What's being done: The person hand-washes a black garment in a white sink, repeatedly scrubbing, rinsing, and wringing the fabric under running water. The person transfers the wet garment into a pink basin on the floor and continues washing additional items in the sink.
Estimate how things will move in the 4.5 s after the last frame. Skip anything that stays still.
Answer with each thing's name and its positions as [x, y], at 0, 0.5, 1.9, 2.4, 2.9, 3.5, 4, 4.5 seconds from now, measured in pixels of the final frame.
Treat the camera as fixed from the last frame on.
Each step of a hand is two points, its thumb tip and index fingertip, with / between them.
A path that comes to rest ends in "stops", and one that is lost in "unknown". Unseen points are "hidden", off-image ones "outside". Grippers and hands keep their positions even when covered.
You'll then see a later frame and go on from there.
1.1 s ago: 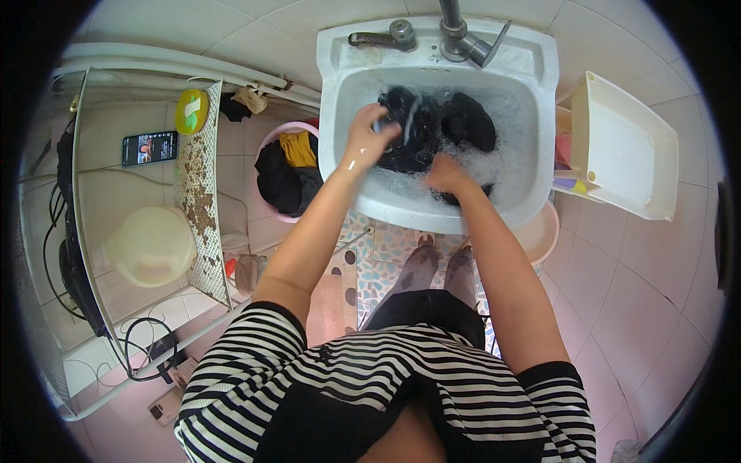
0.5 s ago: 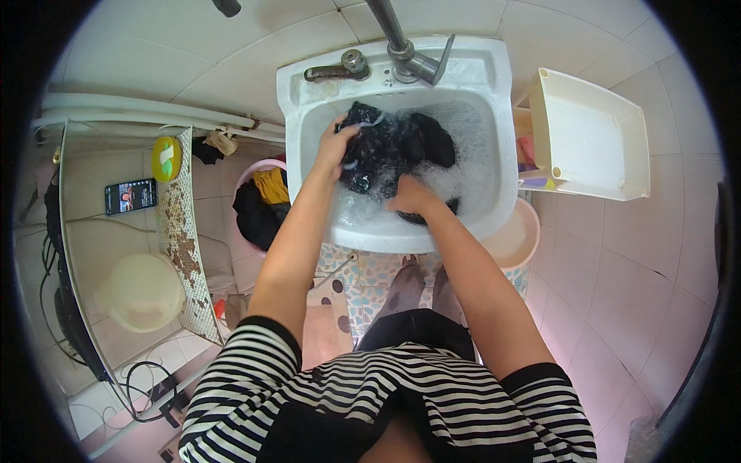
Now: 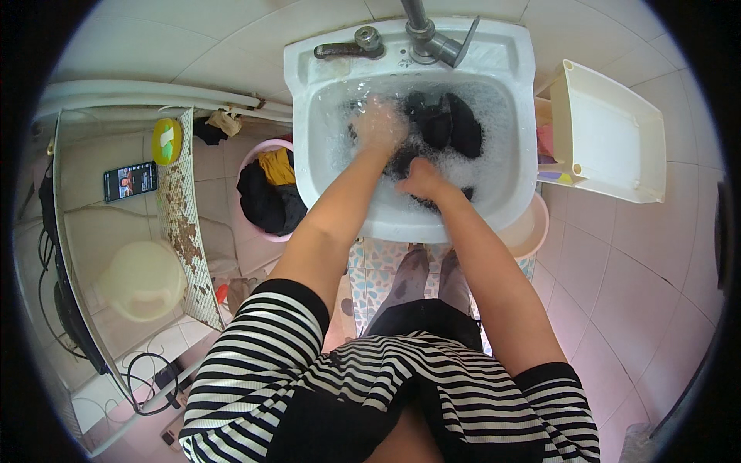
black garment: [426, 132] [409, 129] [363, 84] [417, 160] [265, 364] [405, 135] [336, 142] [314, 137]
left hand: [405, 124]/[388, 109] [400, 164]/[392, 144] unknown
right hand: [396, 189]/[411, 174] [393, 190]/[404, 165] [383, 149]/[381, 154] [443, 118]/[430, 133] unknown

